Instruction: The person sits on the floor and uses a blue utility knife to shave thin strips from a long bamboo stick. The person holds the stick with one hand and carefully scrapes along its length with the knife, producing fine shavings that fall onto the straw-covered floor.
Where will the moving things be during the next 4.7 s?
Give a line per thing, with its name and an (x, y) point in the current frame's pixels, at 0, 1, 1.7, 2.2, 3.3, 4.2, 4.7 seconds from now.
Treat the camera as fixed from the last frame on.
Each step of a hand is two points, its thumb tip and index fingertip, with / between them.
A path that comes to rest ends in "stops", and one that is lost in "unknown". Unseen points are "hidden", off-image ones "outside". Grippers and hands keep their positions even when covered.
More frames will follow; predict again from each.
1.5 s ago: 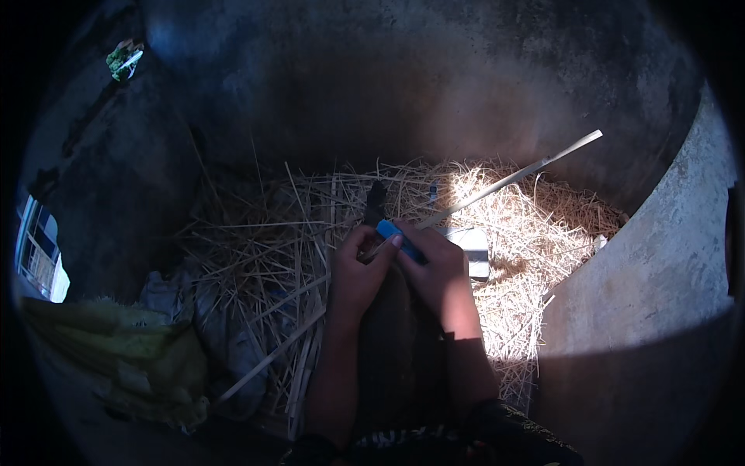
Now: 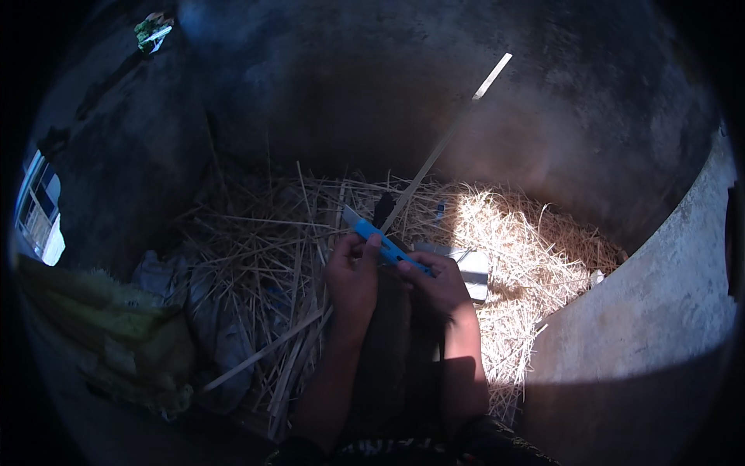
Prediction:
blue utility knife: (385, 246) (383, 242) (397, 246) (408, 239) (397, 243) (433, 232) (461, 228)
long bamboo stick: (397, 210) (401, 210) (423, 227) (405, 211) (395, 221) (384, 206) (395, 215)
left hand: (374, 238)/(369, 237) (378, 240)/(376, 241) (387, 242)/(389, 241) (388, 239)/(385, 234) (372, 234)/(376, 244) (360, 240)/(352, 225) (374, 247)/(372, 238)
right hand: (401, 264)/(399, 266) (406, 261)/(400, 263) (417, 258)/(401, 268) (408, 249)/(411, 259) (402, 256)/(414, 239) (431, 246)/(433, 245) (462, 235)/(449, 229)

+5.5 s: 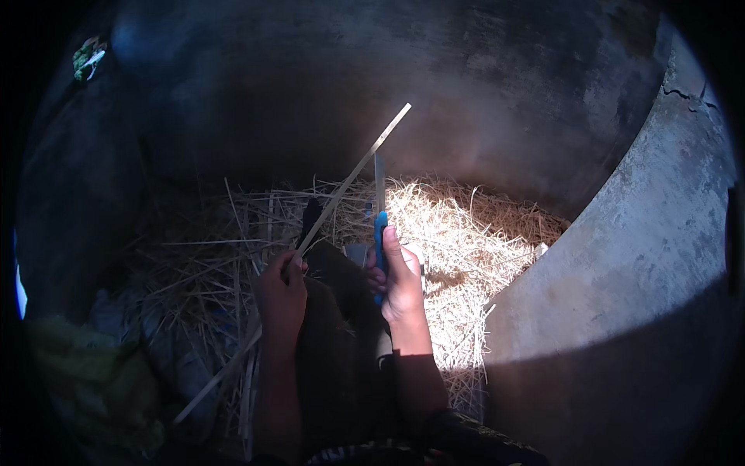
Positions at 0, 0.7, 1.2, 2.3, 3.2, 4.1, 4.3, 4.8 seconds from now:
blue utility knife: (381, 239) (381, 240) (380, 238) (371, 238) (367, 233) (409, 236) (416, 237) (371, 238)
long bamboo stick: (317, 227) (315, 230) (314, 231) (313, 236) (309, 239) (355, 258) (364, 256) (323, 232)
left hand: (297, 263)/(297, 256) (297, 262)/(297, 257) (298, 261)/(298, 256) (299, 262)/(299, 258) (298, 261)/(298, 257) (336, 276)/(335, 261) (342, 280)/(343, 266) (329, 258)/(325, 253)
right hand: (393, 228)/(374, 260) (390, 228)/(375, 261) (383, 234)/(369, 251) (369, 247)/(354, 237) (365, 262)/(368, 217) (392, 234)/(389, 224) (395, 231)/(391, 229) (367, 245)/(373, 228)

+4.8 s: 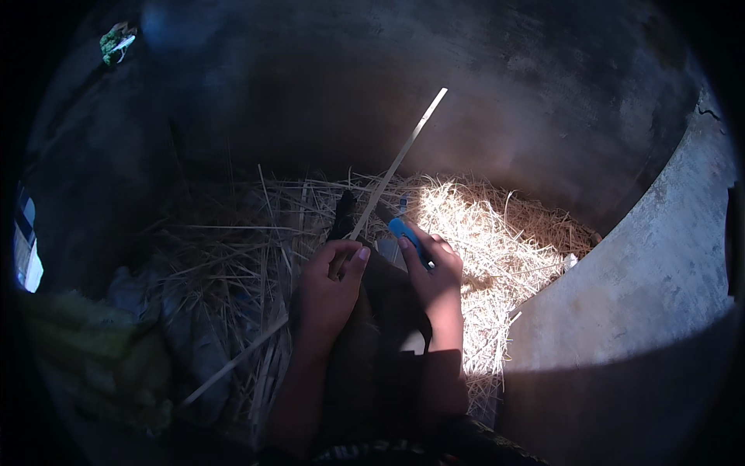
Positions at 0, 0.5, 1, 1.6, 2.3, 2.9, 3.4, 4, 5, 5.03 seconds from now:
blue utility knife: (407, 236) (370, 252) (370, 254) (391, 245) (382, 247) (386, 245) (384, 270) (367, 264) (356, 261) (356, 262)
left hand: (364, 254)/(359, 248) (343, 248)/(349, 254) (341, 251)/(347, 258) (342, 250)/(344, 237) (340, 247)/(345, 245) (364, 257)/(363, 247) (367, 263)/(366, 251) (358, 260)/(356, 254) (343, 253)/(360, 251) (342, 252)/(359, 250)
right hand: (403, 244)/(410, 227) (372, 262)/(378, 243) (371, 263)/(376, 243) (390, 252)/(396, 236) (386, 256)/(390, 237) (393, 253)/(392, 252) (386, 250)/(370, 268) (373, 260)/(370, 252) (357, 275)/(366, 266) (357, 276)/(366, 266)

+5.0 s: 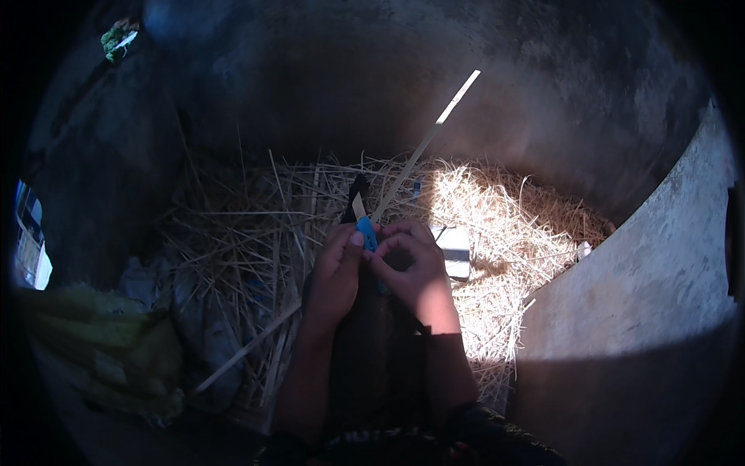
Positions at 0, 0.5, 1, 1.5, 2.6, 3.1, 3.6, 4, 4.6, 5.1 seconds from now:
blue utility knife: (371, 245) (367, 244) (392, 230) (390, 231) (473, 205) (473, 186) (555, 174) (500, 208) (432, 242) (506, 176)
long bamboo stick: (378, 216) (369, 215) (378, 217) (378, 220) (410, 248) (395, 250) (407, 258) (436, 249) (406, 250) (408, 271)
left hand: (358, 235)/(375, 233) (354, 232)/(366, 228) (367, 239)/(365, 227) (363, 240)/(364, 235) (401, 263)/(398, 264) (387, 264)/(385, 254) (401, 269)/(399, 259) (424, 267)/(421, 264) (397, 259)/(399, 267) (407, 276)/(408, 274)
right hand: (372, 259)/(382, 250) (366, 263)/(374, 240) (386, 236)/(386, 237) (380, 236)/(395, 235) (473, 211)/(481, 217) (473, 189)/(481, 204) (549, 168)/(551, 184) (502, 215)/(500, 229) (434, 252)/(446, 253) (507, 180)/(511, 192)

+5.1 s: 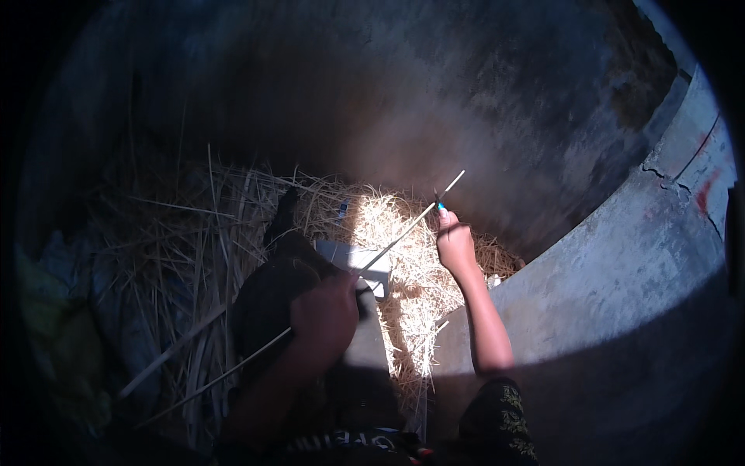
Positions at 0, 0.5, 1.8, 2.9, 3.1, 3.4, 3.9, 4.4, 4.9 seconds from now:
blue utility knife: (441, 209) (419, 236) (385, 243) (441, 173) (446, 190) (458, 191) (360, 242) (349, 252) (350, 262)
long bamboo stick: (349, 282) (353, 269) (351, 255) (361, 252) (360, 251) (360, 251) (362, 248) (356, 249) (347, 264)
left hand: (350, 286)/(349, 284) (349, 273)/(352, 281) (345, 277)/(342, 273) (349, 272)/(343, 279) (348, 271)/(342, 279) (349, 272)/(345, 273) (348, 255)/(352, 254) (326, 255)/(333, 276) (327, 258)/(337, 271)
right hand: (442, 213)/(443, 223) (421, 244)/(427, 252) (391, 243)/(405, 246) (441, 177)/(450, 192) (443, 189)/(452, 203) (450, 191)/(460, 201) (360, 251)/(373, 246) (351, 261)/(361, 257) (355, 264)/(359, 268)

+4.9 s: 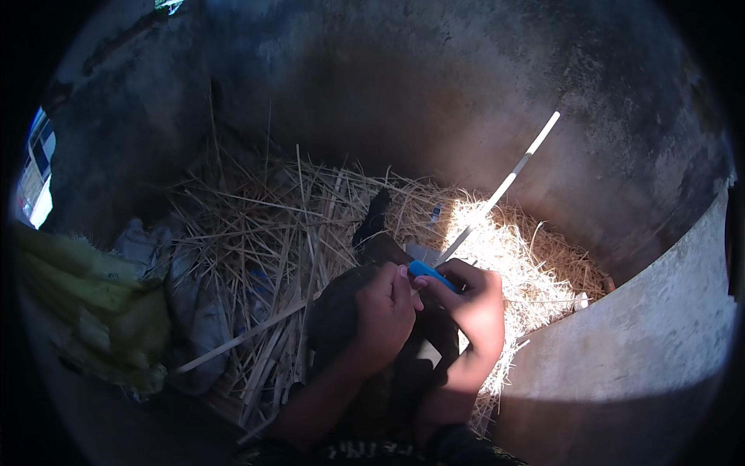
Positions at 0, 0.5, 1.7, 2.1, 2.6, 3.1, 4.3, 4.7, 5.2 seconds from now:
blue utility knife: (427, 275) (458, 257) (437, 273) (434, 275) (425, 277) (423, 276) (457, 262) (421, 268) (442, 243)
long bamboo stick: (425, 276) (424, 263) (414, 271) (421, 257) (419, 260) (416, 259) (415, 257) (419, 254) (419, 264)
left hand: (404, 268)/(414, 283) (412, 265)/(407, 243) (404, 267)/(405, 265) (409, 270)/(409, 268) (398, 264)/(399, 264) (393, 260)/(394, 259) (410, 270)/(410, 269) (407, 271)/(401, 268) (415, 280)/(408, 273)
right hand: (431, 278)/(436, 282) (457, 269)/(461, 267) (439, 283)/(444, 271) (436, 288)/(441, 278) (428, 298)/(433, 281) (429, 296)/(433, 296) (438, 262)/(451, 255) (400, 261)/(410, 254) (429, 233)/(430, 243)

